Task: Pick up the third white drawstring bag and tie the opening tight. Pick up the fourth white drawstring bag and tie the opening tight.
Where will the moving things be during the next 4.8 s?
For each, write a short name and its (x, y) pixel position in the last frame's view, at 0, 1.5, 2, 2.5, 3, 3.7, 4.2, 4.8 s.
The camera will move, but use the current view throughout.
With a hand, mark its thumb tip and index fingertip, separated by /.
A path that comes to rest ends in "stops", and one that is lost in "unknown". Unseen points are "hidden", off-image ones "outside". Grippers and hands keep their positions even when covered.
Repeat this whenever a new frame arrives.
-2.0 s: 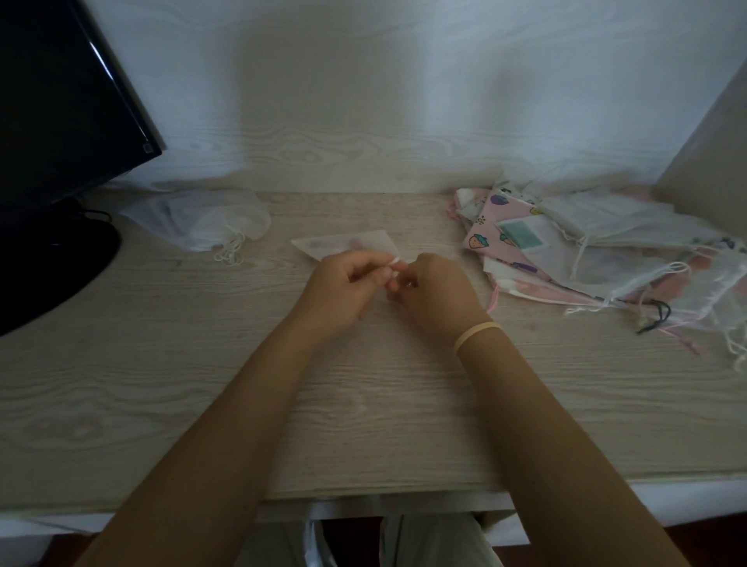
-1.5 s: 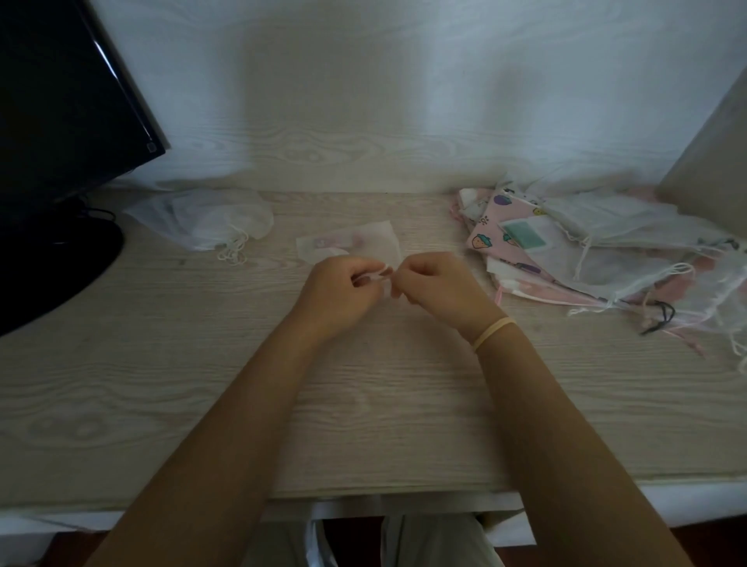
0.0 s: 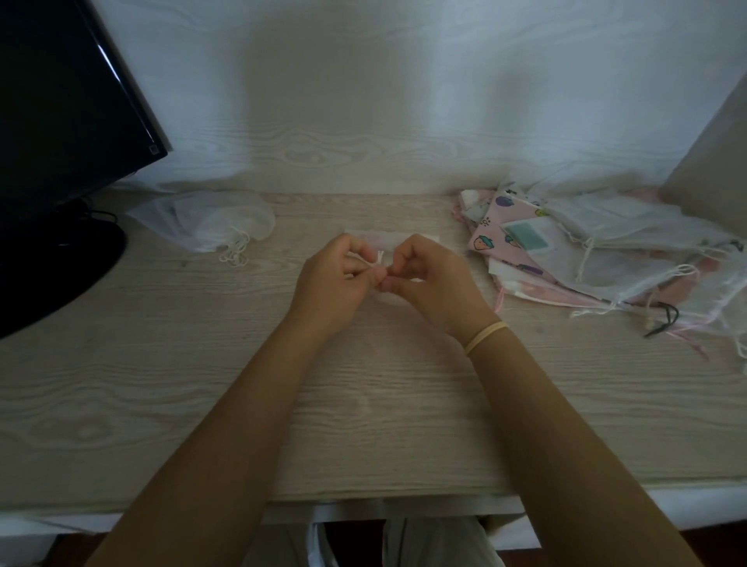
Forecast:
white drawstring bag with small pinkish items: (389, 248) (392, 252) (395, 256) (393, 261) (394, 262) (407, 273) (276, 220) (279, 219)
left hand: (385, 269)/(376, 263) (371, 277)/(373, 274) (388, 279)/(383, 270) (374, 267)/(374, 272) (359, 275)/(356, 281) (399, 308)/(405, 283) (255, 216)/(256, 226) (424, 218)/(421, 233)
right hand: (378, 286)/(397, 273) (391, 267)/(387, 272) (392, 269)/(386, 277) (399, 270)/(392, 265) (425, 256)/(428, 262) (426, 272)/(422, 276) (306, 189)/(299, 134) (509, 226)/(519, 196)

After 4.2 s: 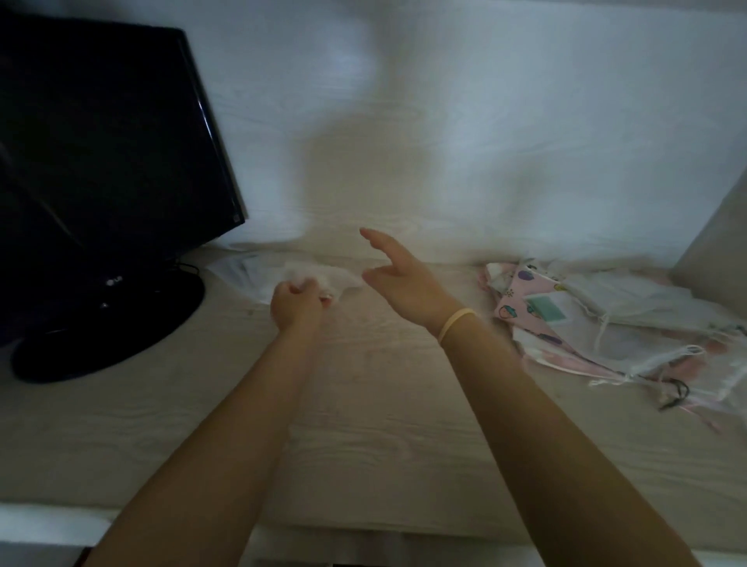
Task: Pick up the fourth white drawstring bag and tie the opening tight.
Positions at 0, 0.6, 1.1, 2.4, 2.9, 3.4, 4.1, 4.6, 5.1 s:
white drawstring bag with flat white item: (630, 299) (630, 299) (630, 299) (441, 292) (406, 310) (412, 311) (404, 328) (416, 336) (437, 346)
left hand: (314, 282)/(313, 289) (456, 293)/(452, 304) (566, 365)/(568, 349) (397, 284)/(401, 294) (354, 303)/(364, 310) (335, 306)/(342, 322) (370, 313)/(365, 339) (378, 307)/(384, 325) (432, 308)/(439, 325)
right hand: (364, 269)/(362, 227) (528, 302)/(536, 276) (607, 338)/(631, 293) (477, 313)/(466, 311) (448, 318)/(437, 331) (506, 305)/(492, 309) (479, 295)/(480, 327) (456, 291)/(444, 317) (429, 258)/(402, 280)

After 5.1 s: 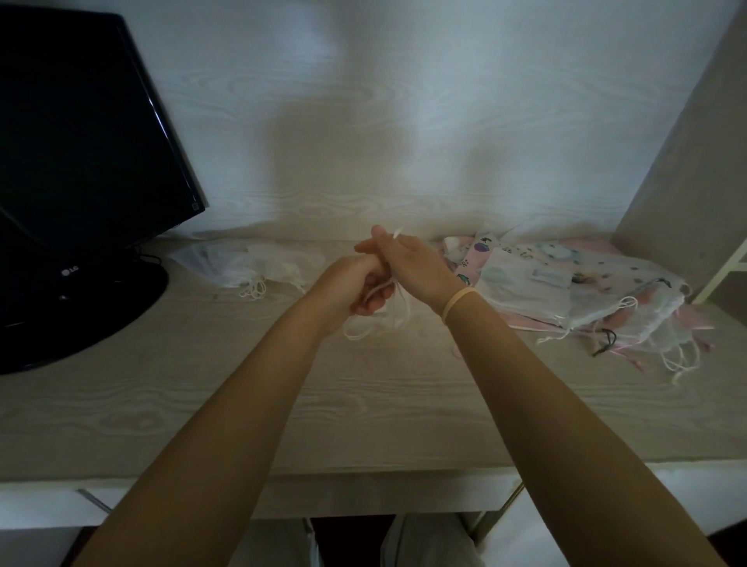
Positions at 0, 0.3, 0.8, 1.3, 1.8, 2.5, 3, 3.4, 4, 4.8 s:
white drawstring bag with flat white item: (391, 306) (388, 308) (391, 308) (392, 314) (388, 313) (382, 301) (384, 307) (381, 308) (374, 320) (361, 311)
left hand: (384, 271)/(389, 286) (387, 275)/(394, 287) (377, 279)/(383, 287) (402, 305)/(406, 304) (375, 287)/(376, 296) (366, 276)/(379, 277) (375, 289)/(390, 304) (368, 276)/(381, 302) (369, 255)/(388, 256) (348, 260)/(363, 275)
right hand: (377, 224)/(356, 248) (374, 238)/(379, 274) (385, 280)/(385, 278) (381, 280)/(383, 280) (373, 291)/(372, 281) (408, 252)/(407, 253) (385, 260)/(382, 266) (382, 267)/(371, 257) (348, 291)/(345, 288) (368, 302)/(368, 296)

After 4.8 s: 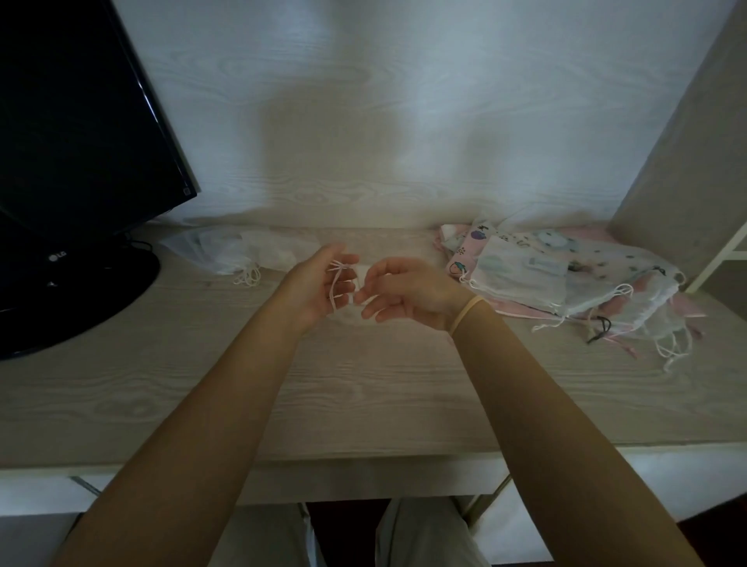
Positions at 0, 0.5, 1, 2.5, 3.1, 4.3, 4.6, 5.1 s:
white drawstring bag with flat white item: (358, 299) (362, 302) (351, 303) (364, 296) (364, 301) (367, 313) (365, 315) (379, 314)
left hand: (346, 248)/(360, 262) (351, 289)/(360, 281) (336, 293)/(340, 285) (328, 278)/(325, 302) (360, 328)/(353, 340) (361, 269)/(376, 279) (371, 267)/(380, 275) (382, 294)/(382, 298)
right hand: (366, 289)/(365, 284) (373, 280)/(366, 281) (355, 292)/(345, 282) (404, 269)/(416, 283) (388, 291)/(397, 295) (359, 306)/(370, 316) (378, 329)/(366, 317) (388, 280)/(381, 281)

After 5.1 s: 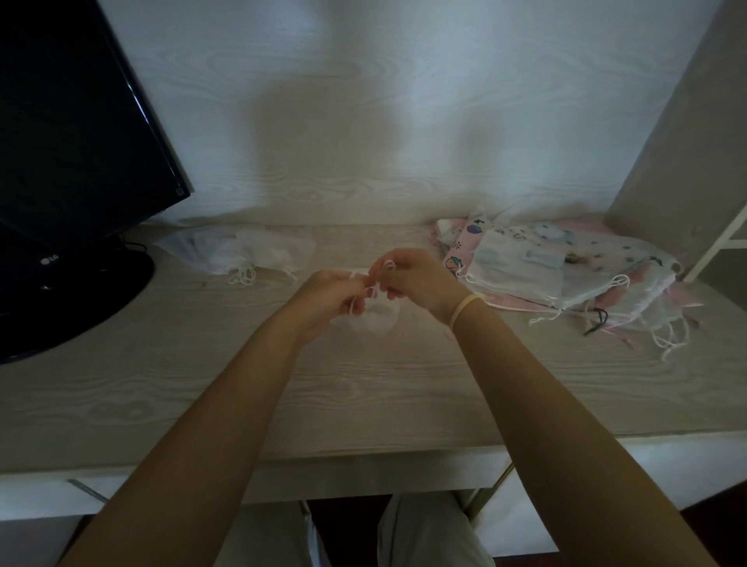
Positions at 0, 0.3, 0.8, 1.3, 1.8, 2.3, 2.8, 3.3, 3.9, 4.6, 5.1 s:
left hand: (376, 289)/(376, 294) (376, 285)/(382, 295) (367, 289)/(371, 297) (362, 277)/(374, 288) (356, 270)/(371, 281) (354, 265)/(368, 278) (369, 268)/(383, 281) (365, 269)/(368, 280) (346, 282)/(359, 291) (364, 288)/(368, 293) (365, 294)/(366, 295)
right hand: (382, 275)/(374, 277) (368, 258)/(356, 225) (370, 276)/(373, 280) (364, 283)/(364, 273) (367, 288)/(374, 293) (369, 287)/(373, 290) (364, 296)/(369, 302) (368, 293)/(378, 299) (367, 306)/(368, 294) (371, 298)/(365, 292) (372, 298)/(364, 290)

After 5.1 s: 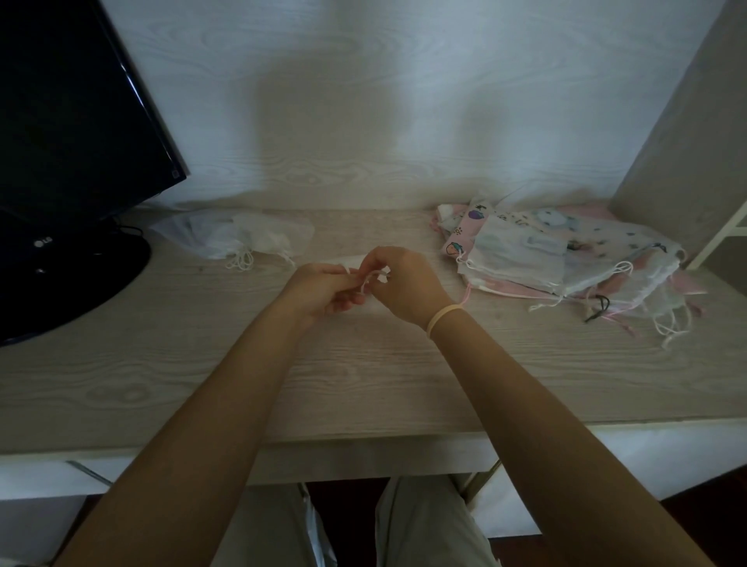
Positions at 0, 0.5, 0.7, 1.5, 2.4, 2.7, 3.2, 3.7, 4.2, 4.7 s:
white drawstring bag with flat white item: (365, 292) (365, 292) (364, 290) (376, 280) (368, 281) (363, 280) (371, 283) (382, 300) (376, 306) (376, 301)
left hand: (363, 279)/(365, 280) (360, 281)/(355, 276) (366, 287)/(354, 276) (361, 288)/(357, 290) (354, 318)/(345, 317) (361, 274)/(362, 279) (360, 287)/(361, 268) (364, 273)/(369, 284) (360, 278)/(362, 291) (363, 283)/(366, 286)
right hand: (370, 283)/(362, 275) (371, 275)/(366, 273) (375, 274)/(371, 274) (377, 289)/(379, 291) (377, 281)/(385, 285) (369, 280)/(373, 285) (367, 281)/(371, 288) (384, 263)/(356, 248) (368, 282)/(364, 281) (373, 288)/(376, 288)

